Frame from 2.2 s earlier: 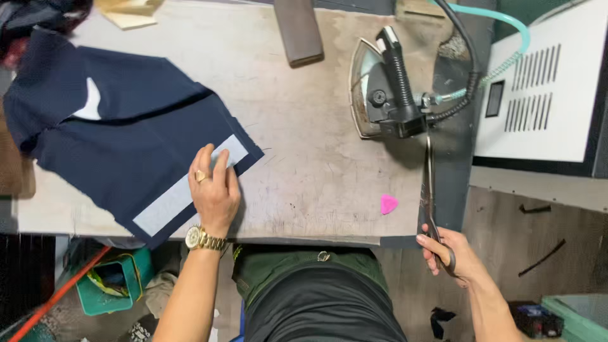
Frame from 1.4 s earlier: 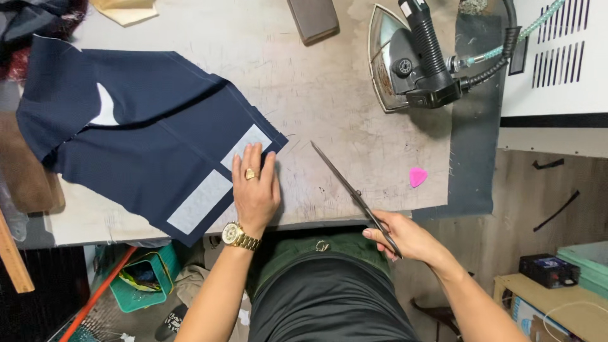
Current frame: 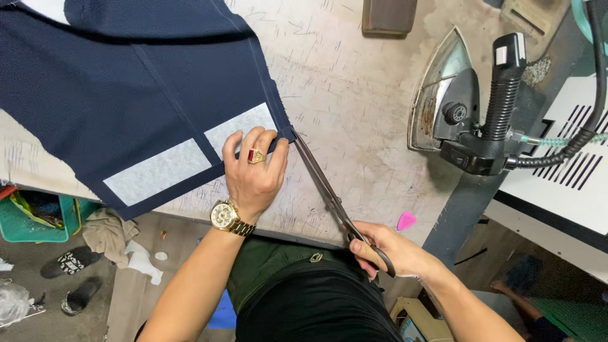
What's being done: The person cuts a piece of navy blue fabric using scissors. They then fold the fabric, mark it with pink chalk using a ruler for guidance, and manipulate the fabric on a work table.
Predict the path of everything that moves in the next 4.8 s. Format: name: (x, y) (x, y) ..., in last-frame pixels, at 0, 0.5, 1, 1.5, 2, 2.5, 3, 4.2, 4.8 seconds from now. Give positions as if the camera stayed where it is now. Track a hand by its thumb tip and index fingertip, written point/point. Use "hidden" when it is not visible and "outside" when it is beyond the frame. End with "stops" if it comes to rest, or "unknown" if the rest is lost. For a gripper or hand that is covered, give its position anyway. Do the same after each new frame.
navy blue fabric piece: (133, 81) (146, 82) (149, 84) (150, 84) (151, 86) (154, 85) (153, 83) (102, 67) (8, 77)
large metal tailor scissors: (338, 207) (327, 203) (326, 201) (326, 201) (327, 201) (326, 200) (340, 198) (354, 128) (354, 128)
left hand: (284, 145)/(285, 141) (282, 139)/(288, 141) (282, 140)/(288, 141) (284, 145)/(290, 141) (286, 145)/(290, 142) (286, 144)/(290, 142) (291, 145)/(292, 140) (118, 210)/(117, 233) (0, 137)/(102, 143)
right hand: (349, 244)/(348, 251) (326, 240)/(321, 232) (324, 239)/(325, 237) (326, 241)/(323, 232) (330, 243)/(325, 232) (327, 240)/(324, 233) (341, 237)/(331, 234) (278, 168)/(289, 140) (93, 247)/(90, 230)

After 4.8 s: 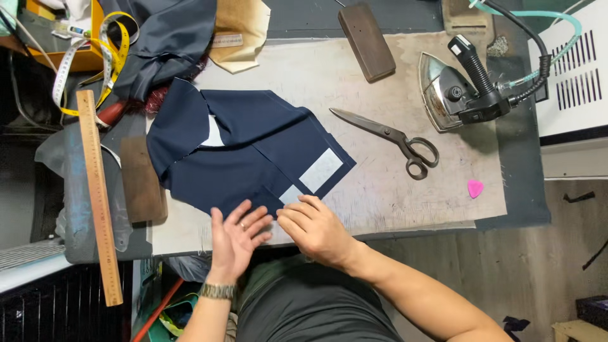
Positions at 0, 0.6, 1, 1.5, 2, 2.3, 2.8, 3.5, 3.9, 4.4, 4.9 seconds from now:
navy blue fabric piece: (245, 150) (244, 151) (234, 158) (256, 110) (270, 141) (272, 148) (270, 143) (278, 142) stops
large metal tailor scissors: (391, 136) (391, 136) (391, 136) (391, 136) (391, 136) (391, 133) (393, 142) (406, 229) (396, 230) stops
left hand: (213, 208)/(251, 203) (218, 200)/(241, 221) (166, 154)/(157, 149) (285, 165)/(287, 128) (279, 208)/(290, 188) (316, 204)/(319, 190) (354, 160)/(362, 147) (361, 185)/(368, 177) (359, 184)/(364, 177) stops
right hand: (288, 223)/(281, 220) (259, 216)/(256, 203) (247, 227)/(240, 216) (333, 142)/(337, 151) (362, 166)/(359, 166) (427, 159)/(423, 151) (414, 177)/(411, 167) (420, 256)/(410, 261) (398, 258)/(397, 263) (396, 260)/(391, 259) (396, 261)/(393, 259)

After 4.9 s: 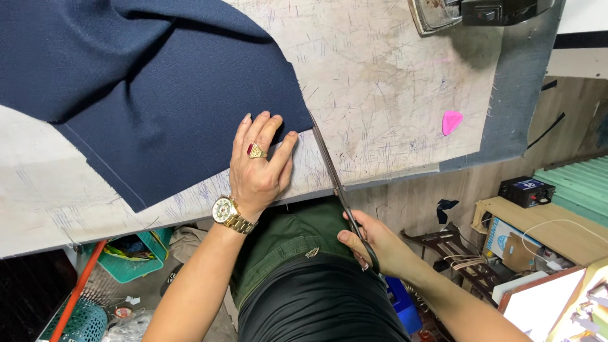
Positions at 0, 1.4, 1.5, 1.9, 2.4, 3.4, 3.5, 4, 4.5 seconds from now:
navy blue fabric piece: (147, 78) (140, 74) (139, 76) (137, 78) (137, 82) (135, 79) (129, 67) stops
large metal tailor scissors: (341, 195) (402, 188) (374, 200) (359, 201) (345, 196) (419, 182) (473, 161) (512, 61) (518, 53)
left hand: (285, 147)/(294, 135) (296, 139)/(301, 133) (304, 140)/(304, 131) (307, 132)/(306, 127) (308, 133)/(307, 130) (336, 145)/(332, 114) (365, 211)/(358, 205) (267, 24)/(276, 32) outside
right hand: (340, 234)/(338, 222) (402, 223)/(398, 208) (385, 237)/(372, 239) (372, 229)/(373, 249) (347, 233)/(342, 224) (402, 224)/(391, 211) (437, 195)/(438, 191) (491, 94)/(510, 71) (547, 95)/(540, 90)

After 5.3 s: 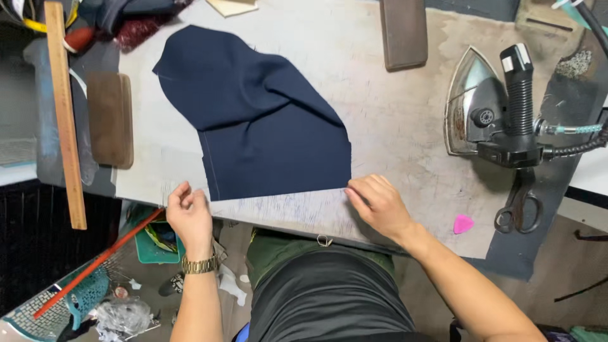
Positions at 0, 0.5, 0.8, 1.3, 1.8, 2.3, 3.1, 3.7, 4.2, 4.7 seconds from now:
navy blue fabric piece: (257, 119) (252, 117) (223, 126) (214, 198) (236, 183) (264, 120) (279, 81) (284, 106) (282, 158) (283, 156)
left hand: (199, 192)/(186, 185) (211, 186)/(202, 171) (200, 161)/(168, 129) (230, 204)/(204, 162) (64, 136)/(86, 121) (177, 110)/(172, 95) (159, 51)/(143, 31) (219, 134)/(208, 131) (216, 120)/(201, 84) (188, 108)/(177, 93)
right hand: (348, 189)/(346, 185) (222, 197)/(220, 180) (192, 202)/(182, 185) (171, 331)/(175, 284) (401, 219)/(404, 212) (362, 154)/(382, 147) (379, 113)/(385, 114) (388, 154)/(389, 151) (394, 187)/(405, 173) (380, 173)/(391, 162)

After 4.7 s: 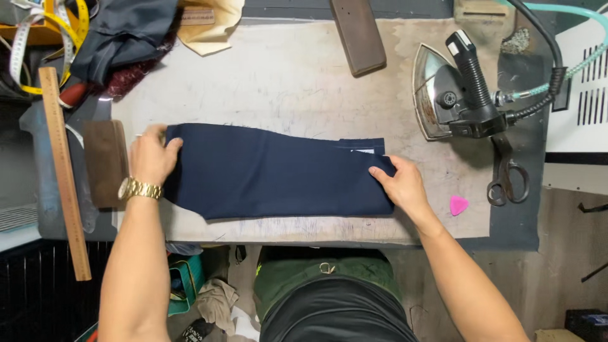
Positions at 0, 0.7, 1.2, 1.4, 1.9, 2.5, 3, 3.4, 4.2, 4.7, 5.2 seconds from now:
navy blue fabric piece: (275, 173) (265, 176) (271, 180) (256, 181) (256, 178) (275, 176) (271, 168) (277, 169) (280, 169) (269, 172) (265, 175)
left hand: (180, 141)/(168, 128) (161, 143)/(158, 129) (179, 175)/(179, 175) (159, 161)/(158, 165) (160, 156)/(152, 156) (197, 144)/(190, 136) (283, 171)/(294, 157) (316, 164)/(325, 153) (224, 180)/(232, 174) (170, 166)/(160, 159) (179, 155)/(163, 152)
right hand: (368, 168)/(376, 158) (371, 164)/(384, 154) (381, 167)/(386, 162) (372, 161)/(379, 157) (378, 161)/(387, 153) (387, 164)/(407, 150) (381, 171)/(386, 162) (394, 171)/(402, 168) (365, 166)/(367, 161) (362, 167)/(361, 159) (365, 168)/(362, 160)

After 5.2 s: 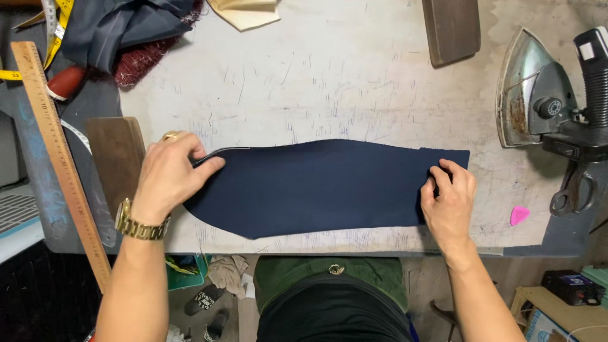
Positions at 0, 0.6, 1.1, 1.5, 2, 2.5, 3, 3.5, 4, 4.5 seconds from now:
navy blue fabric piece: (323, 187) (321, 184) (319, 182) (321, 182) (317, 180) (351, 181) (365, 179) (373, 182) (355, 181) (341, 184)
left hand: (220, 162)/(200, 160) (255, 190)/(264, 178) (301, 186)/(308, 179) (274, 170)/(285, 154) (358, 184)/(374, 172) (400, 175)/(416, 165) (380, 183)/(392, 168) (432, 185)/(456, 165) (382, 172)/(390, 156) (312, 183)/(315, 167)
right hand: (433, 178)/(430, 169) (416, 182)/(414, 172) (359, 193)/(359, 185) (364, 189)/(367, 182) (447, 184)/(455, 181) (466, 188)/(471, 191) (467, 187)/(474, 192) (481, 174)/(482, 171) (463, 180)/(467, 172) (451, 180)/(457, 174)

